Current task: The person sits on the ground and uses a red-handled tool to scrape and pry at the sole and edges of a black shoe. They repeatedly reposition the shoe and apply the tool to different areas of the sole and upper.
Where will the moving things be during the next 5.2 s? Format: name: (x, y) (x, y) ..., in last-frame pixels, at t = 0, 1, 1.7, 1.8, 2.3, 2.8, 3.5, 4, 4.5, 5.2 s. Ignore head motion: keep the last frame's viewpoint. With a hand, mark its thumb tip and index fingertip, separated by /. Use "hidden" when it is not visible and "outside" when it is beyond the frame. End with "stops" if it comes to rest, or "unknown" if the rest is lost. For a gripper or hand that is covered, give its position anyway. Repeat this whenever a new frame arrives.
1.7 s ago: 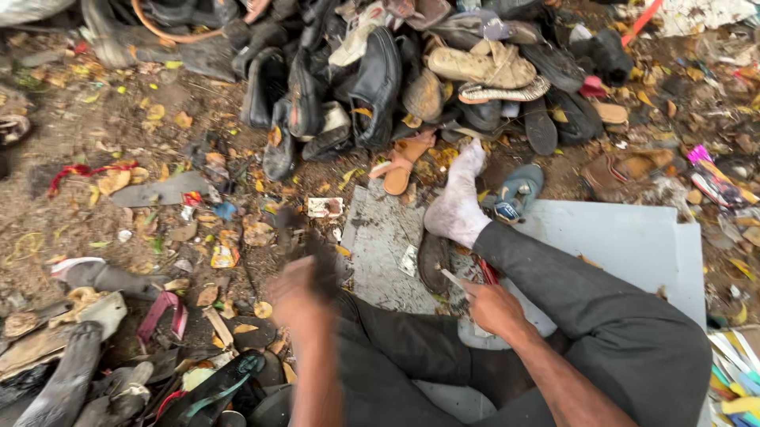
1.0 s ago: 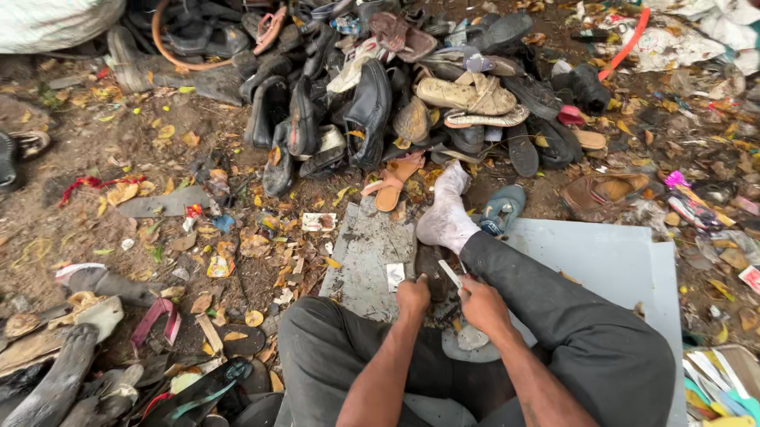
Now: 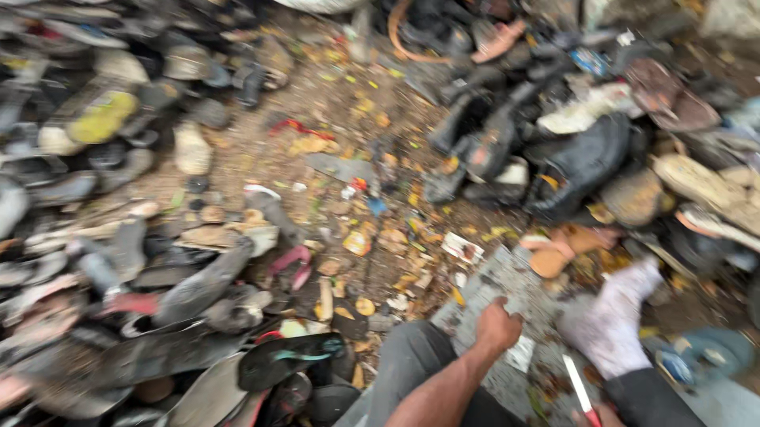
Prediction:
red-handled knife: (581, 391) (623, 308) outside outside outside outside (581, 402) (577, 404) (571, 422) (566, 421)
black lace-up shoe: hidden (615, 253) (556, 338) (562, 359) (582, 382) (579, 369) (587, 374) (589, 372) (589, 382) (602, 394)
left hand: (523, 309)/(510, 292) (544, 283)/(542, 292) (549, 346)/(526, 319) (551, 360)/(533, 343) (541, 376)/(537, 361) (551, 385)/(548, 374) (556, 392)/(560, 387) (556, 389)/(559, 386) (562, 387)/(561, 380) (580, 408)/(576, 397)
right hand: (603, 397)/(618, 404) (592, 307)/(611, 322) outside outside outside outside outside/(590, 425) outside outside outside

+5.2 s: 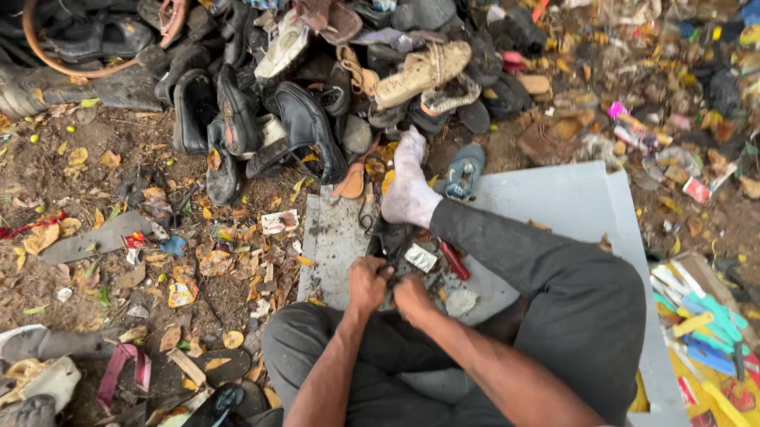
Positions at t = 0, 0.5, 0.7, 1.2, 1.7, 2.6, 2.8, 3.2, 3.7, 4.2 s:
red-handled knife: (394, 280) (411, 298) (417, 306) (406, 308) (403, 298) (399, 256) (398, 282) (392, 295) (390, 303) (406, 284)
black lace-up shoe: (391, 247) (422, 250) (420, 255) (424, 254) (422, 255) (365, 267) (361, 261) (359, 265) (353, 264) (372, 259)
left hand: (386, 267)/(381, 262) (424, 262)/(427, 261) (423, 261)/(425, 259) (423, 255)/(425, 253) (408, 273)/(420, 258) (387, 240)/(383, 247) (380, 238)/(380, 244) (366, 243)/(365, 242) (364, 239)/(361, 237) (387, 258)/(375, 270)
right hand: (396, 294)/(392, 301) (426, 303)/(425, 300) (419, 309)/(421, 309) (412, 292)/(409, 301) (404, 289)/(398, 294) (398, 259)/(401, 261) (399, 279)/(401, 280) (392, 290)/(396, 294) (393, 312)/(398, 314) (406, 292)/(409, 293)

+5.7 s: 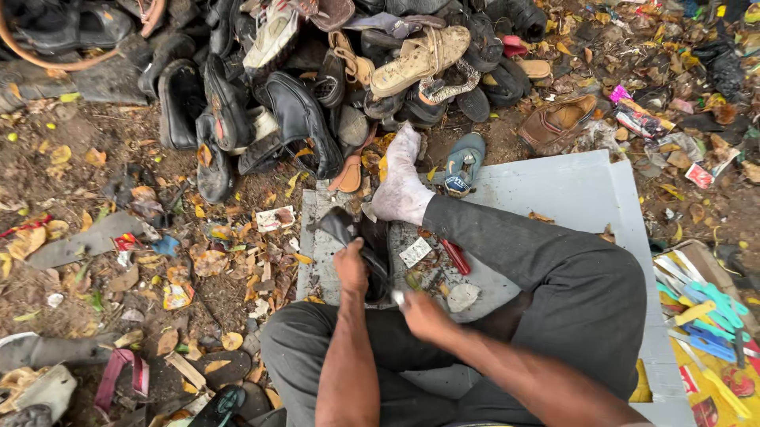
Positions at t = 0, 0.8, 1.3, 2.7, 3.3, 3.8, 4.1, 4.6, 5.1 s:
red-handled knife: (399, 298) (397, 313) (387, 303) hidden hidden (413, 273) (401, 265) (397, 277) (392, 271)
black lace-up shoe: (363, 249) (378, 256) (377, 245) (329, 249) (286, 264) (309, 258) (309, 258) (313, 261) outside
black detached sole: hidden hidden hidden (371, 238) (371, 238) (380, 253) (382, 258) (370, 253) (370, 253)
left hand: (360, 240)/(360, 255) (359, 237)/(366, 238) (359, 237)/(366, 247) (343, 230)/(341, 233) (291, 232)/(292, 240) (376, 231)/(366, 225) (384, 244)/(366, 227) (309, 255)/(301, 261) (195, 319)/(194, 330)
right hand: (403, 297)/(408, 300) (393, 317)/(394, 329) (383, 306)/(381, 316) (375, 258)/(366, 243) (395, 318)/(382, 306) (421, 278)/(416, 269) (406, 271)/(402, 260) (407, 283)/(401, 273) (401, 276)/(396, 267)

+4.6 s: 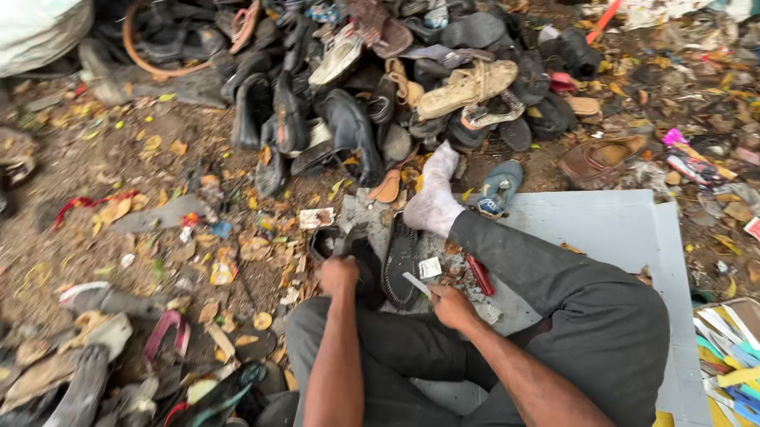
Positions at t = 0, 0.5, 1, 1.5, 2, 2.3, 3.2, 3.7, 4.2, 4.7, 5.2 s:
red-handled knife: (423, 288) (419, 281) (427, 275) (417, 265) (402, 277) (405, 280) (435, 286) (434, 287) (477, 188) (456, 216) (443, 220)
black lace-up shoe: (348, 261) outside hidden hidden hidden hidden hidden hidden hidden hidden hidden
black detached sole: (401, 261) (401, 261) (394, 257) (159, 257) hidden hidden hidden hidden hidden hidden hidden
black leather loafer: (351, 136) (351, 136) (351, 136) (351, 136) (351, 136) (346, 125) (377, 226) (371, 240) (419, 232) (411, 247) (407, 255)
left hand: (345, 255)/(336, 260) (240, 294)/(237, 304) (391, 268)/(380, 276) (238, 292)/(241, 288) (347, 173)/(340, 170) (376, 152)/(361, 151) (368, 269)/(369, 260) (383, 269)/(370, 264) (411, 272)/(398, 267) (408, 253)/(387, 261) (430, 263)/(397, 220)
right hand: (432, 295)/(427, 285) (426, 287)/(423, 278) (433, 284)/(431, 274) (427, 276)/(428, 265) (409, 288)/(409, 276) (412, 290)/(413, 281) (436, 294)/(438, 288) (437, 296)/(441, 295) (474, 209)/(471, 214) (448, 229)/(451, 243) (435, 236)/(428, 237)

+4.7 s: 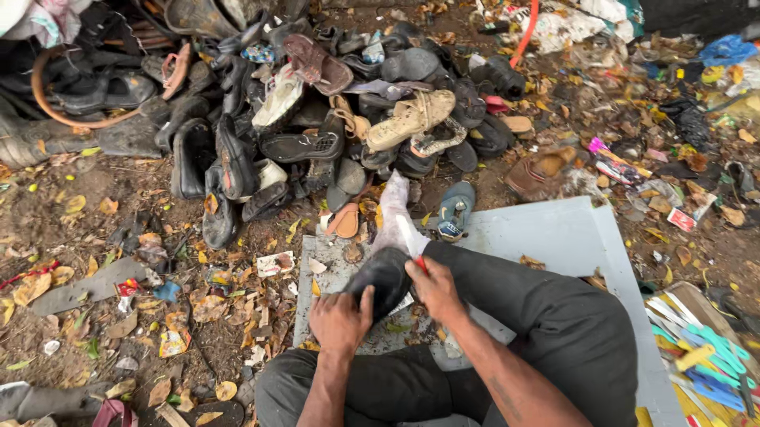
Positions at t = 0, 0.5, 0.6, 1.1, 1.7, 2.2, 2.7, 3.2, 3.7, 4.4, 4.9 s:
red-handled knife: (414, 250) (402, 256) (401, 259) (397, 260) (473, 232) (401, 248) (348, 259) (340, 170) (331, 268) (424, 352) (429, 324)
black leather loafer: (374, 286) (372, 295) (369, 292) (376, 303) (453, 319) hidden hidden hidden hidden hidden hidden
beige moccasin: (411, 120) (411, 120) (411, 120) (411, 120) (411, 120) (411, 120) (411, 120) (411, 120) (363, 176) (349, 227) (349, 227)
small worn black shoe: hidden hidden hidden hidden hidden hidden hidden hidden (339, 226) (365, 273) (362, 293)
left hand: (373, 295)/(352, 307) (396, 303)/(357, 264) (395, 302)/(355, 263) (407, 312)/(381, 264) (277, 274)/(269, 272) (289, 264)/(284, 264) (292, 263)/(287, 261) (292, 257)/(289, 256) (275, 263)/(274, 262) (353, 266)/(355, 244) (357, 307)/(348, 306)
right hand: (409, 264)/(414, 278) (397, 274)/(390, 276) (395, 272)/(390, 275) (390, 280)/(405, 275) (469, 258)/(482, 262) (345, 220)/(352, 217) (349, 266)/(349, 263) (358, 176)/(351, 156) (345, 260)/(340, 246) (420, 360)/(422, 340) (430, 343)/(435, 336)

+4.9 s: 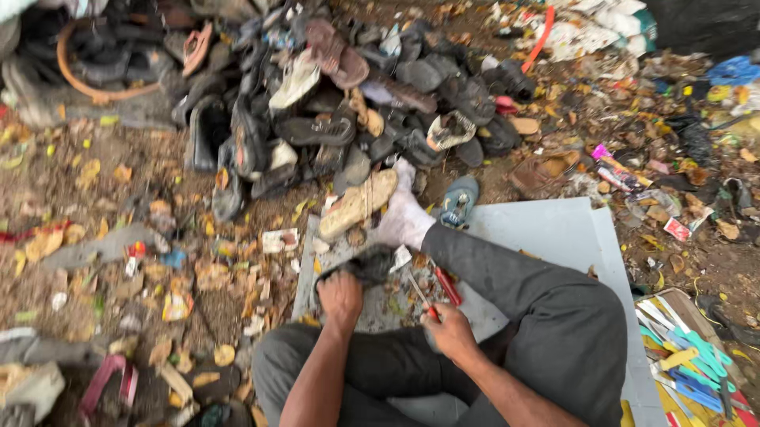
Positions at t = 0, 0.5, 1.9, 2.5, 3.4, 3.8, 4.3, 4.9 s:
red-handled knife: (424, 300) (410, 317) (386, 273) (389, 291) (388, 330) (395, 312) (420, 322) hidden
small worn black shoe: (361, 268) (367, 264) (369, 257) (374, 257) (378, 259) (389, 256) (408, 267) (417, 267)
left hand: (355, 281)/(347, 279) (372, 273)/(357, 272) (376, 272)/(372, 268) (375, 270)/(369, 272) (379, 263)/(372, 267) (399, 288)/(388, 282) (421, 272)/(414, 281) (413, 251)/(412, 251)
right hand: (424, 318)/(428, 312) (417, 336)/(421, 333) (395, 279)/(399, 280) (386, 288)/(391, 292) (385, 316)/(385, 318) (395, 313)/(398, 316) (420, 320)/(420, 326) (410, 314)/(413, 317)

